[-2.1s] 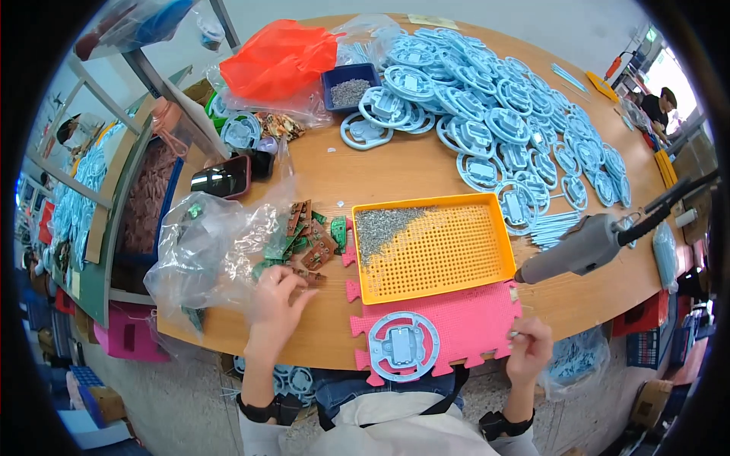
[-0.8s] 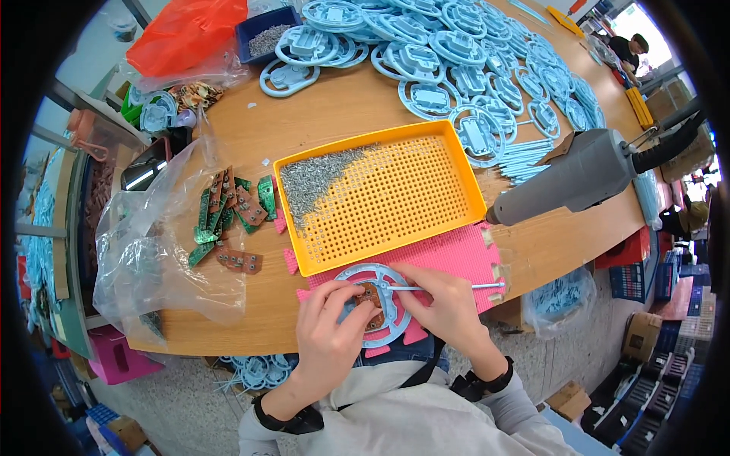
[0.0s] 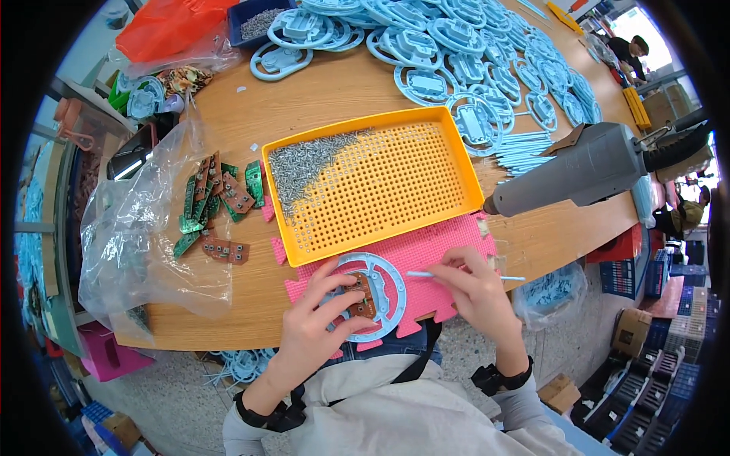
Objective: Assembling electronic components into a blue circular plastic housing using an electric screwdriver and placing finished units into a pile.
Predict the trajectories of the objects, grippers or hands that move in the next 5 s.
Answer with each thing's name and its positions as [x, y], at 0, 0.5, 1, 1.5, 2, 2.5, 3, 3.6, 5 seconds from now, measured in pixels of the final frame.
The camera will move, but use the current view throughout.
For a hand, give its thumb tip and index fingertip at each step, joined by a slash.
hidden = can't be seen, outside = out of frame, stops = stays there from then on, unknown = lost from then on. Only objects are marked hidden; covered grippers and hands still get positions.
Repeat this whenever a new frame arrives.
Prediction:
blue circular housing base: [364, 298] [365, 299] [369, 303] [372, 305] [374, 306] [373, 309] [373, 309] [372, 310] [383, 298]
thin blue plastic rod: [465, 276] [465, 271] [442, 277] [441, 275] [441, 269] stops
grey electric screwdriver: [571, 171] [571, 171] [571, 171] [571, 171] [571, 171] [574, 171] [524, 61] [495, 60] [451, 351]
left hand: [368, 325]/[359, 296] [366, 326]/[359, 297] [372, 330]/[364, 300] [377, 327]/[367, 299] [382, 327]/[371, 299] [377, 326]/[368, 301] [378, 326]/[369, 302] [378, 326]/[369, 302] [382, 320]/[373, 296]
right hand: [448, 283]/[433, 269] [452, 280]/[432, 264] [422, 293]/[416, 283] [419, 289]/[417, 272] [423, 286]/[418, 266] [515, 171]/[526, 156] [507, 75]/[472, 58] [463, 75]/[448, 63] [427, 426]/[387, 309]

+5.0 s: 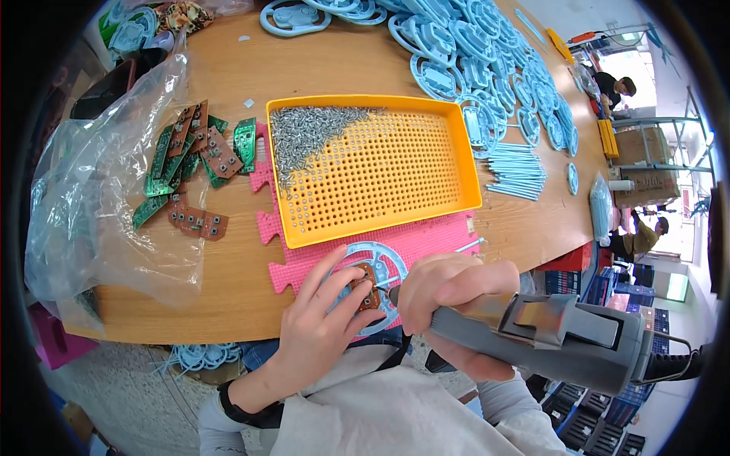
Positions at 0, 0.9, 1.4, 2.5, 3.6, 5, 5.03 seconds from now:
grey electric screwdriver: [530, 336] [566, 307] [549, 95] [586, 237] [487, 401] [545, 89] [545, 88]
right hand: [466, 417]/[435, 300] [484, 339]/[472, 318] [548, 98]/[501, 70] [634, 291]/[585, 198] [415, 398]/[417, 369] [537, 87]/[496, 68] [537, 88]/[496, 68]

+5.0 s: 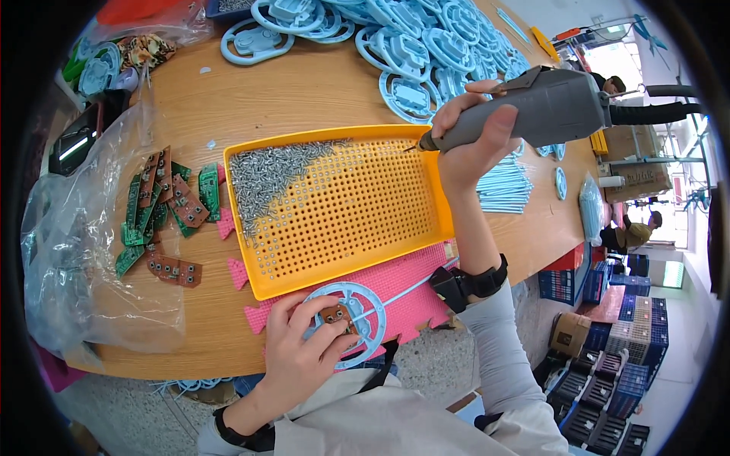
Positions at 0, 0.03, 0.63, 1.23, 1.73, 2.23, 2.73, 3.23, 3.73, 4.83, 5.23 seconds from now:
grey electric screwdriver: [522, 113] [523, 112] [524, 115] [550, 143] [498, 413] [456, 435] [473, 415] [565, 202] [518, 112] [484, 364] [457, 408]
right hand: [513, 112]/[468, 87] [512, 113]/[468, 88] [512, 115]/[468, 88] [573, 154]/[505, 97] outside/[452, 398] outside/[412, 406] [461, 455]/[402, 400] [588, 243]/[522, 146] [512, 118]/[463, 87] [458, 434]/[392, 331] outside/[347, 359]

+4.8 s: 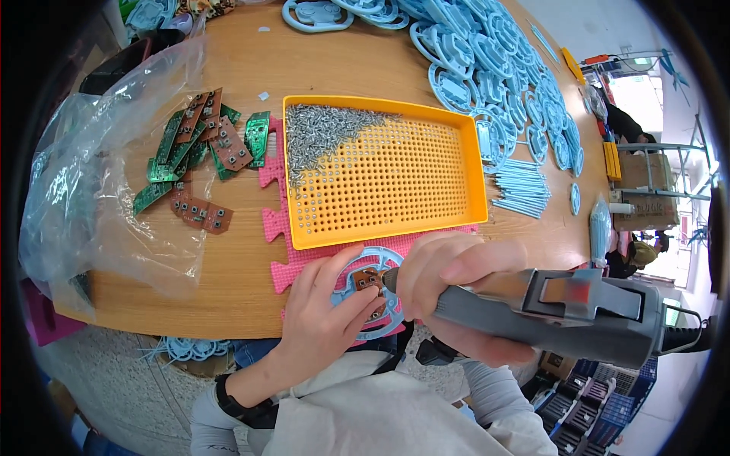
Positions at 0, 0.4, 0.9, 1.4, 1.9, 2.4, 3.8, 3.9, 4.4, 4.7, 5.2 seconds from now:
blue circular housing base: [368, 293] [368, 292] [367, 291] [378, 308] [366, 300] [359, 305] [352, 289] [355, 291] [359, 278] [359, 278] [364, 289]
brown circuit board: [368, 288] [368, 287] [369, 288] [366, 295] [363, 300] [356, 306] [349, 289] [353, 291] hidden hidden hidden
grey electric screwdriver: [536, 313] [518, 351] [533, 320] [571, 330] [563, 242] [579, 167] stops
blue circular housing cover: hidden hidden hidden hidden hidden hidden [592, 149] [602, 162] [328, 312] [352, 328] [361, 288]
left hand: [373, 304]/[368, 290] [371, 302]/[369, 289] [372, 300]/[370, 288] [377, 316]/[382, 304] [364, 310]/[364, 296] [357, 310]/[357, 296] [350, 303]/[347, 285] [347, 303]/[345, 285] [335, 358]/[328, 276] [297, 307]/[345, 280] [325, 318]/[313, 273]
right hand: [498, 400]/[461, 269] [455, 423]/[409, 300] [498, 379]/[416, 282] [501, 371]/[421, 311] [461, 254]/[458, 216] [523, 125]/[537, 118] [593, 157]/[603, 153] [598, 173]/[611, 167] [351, 387]/[345, 351] [355, 365]/[330, 329] [377, 320]/[353, 279]

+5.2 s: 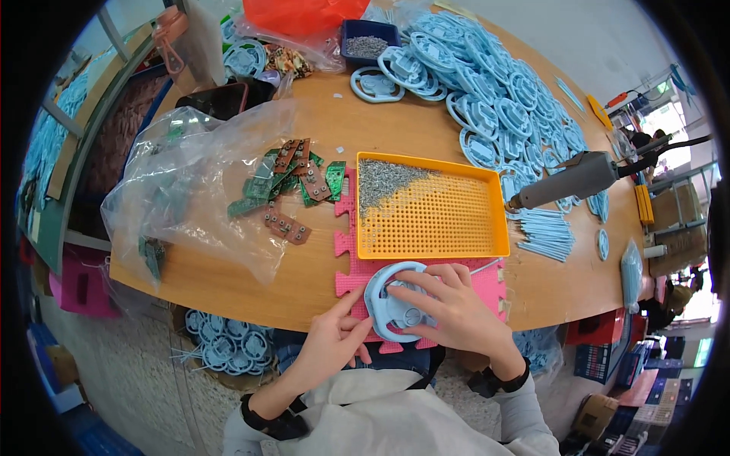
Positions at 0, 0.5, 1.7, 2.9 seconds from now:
blue circular housing base: [404, 303] [402, 304] [404, 312] [416, 327]
thin blue plastic rod: [476, 270] [476, 270] [476, 270] [489, 288]
blue circular housing cover: [401, 302] [400, 302] [404, 312] [415, 323]
left hand: [370, 323]/[364, 290] [369, 321]/[369, 286] [391, 325]/[392, 299] [436, 334]/[434, 310]
right hand: [413, 331]/[397, 290] [410, 331]/[389, 294] [383, 348]/[370, 288] [435, 326]/[434, 306]

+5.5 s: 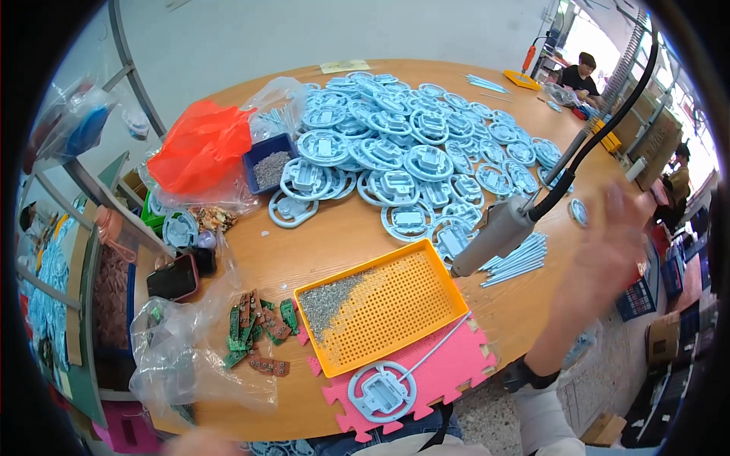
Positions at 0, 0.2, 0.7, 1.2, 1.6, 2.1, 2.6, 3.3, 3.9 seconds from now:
blue circular housing base: [382, 391] [382, 391] [382, 391] [382, 391] [382, 389] [401, 382] [403, 382] [401, 383] [405, 379]
grey electric screwdriver: [496, 235] [496, 235] [496, 235] [496, 235] [509, 237] [487, 212] [446, 211] [439, 213] [493, 331]
blue circular housing cover: [382, 393] [382, 393] [382, 393] [382, 393] [382, 391] [401, 384] [403, 384] [401, 385] [405, 381]
right hand: [620, 250]/[628, 191] [552, 245]/[555, 201] [542, 244]/[535, 215] [533, 240]/[520, 209] [474, 261]/[492, 214] [500, 216]/[452, 205] [433, 229]/[411, 213] [423, 230]/[408, 214] [475, 393]/[421, 335]

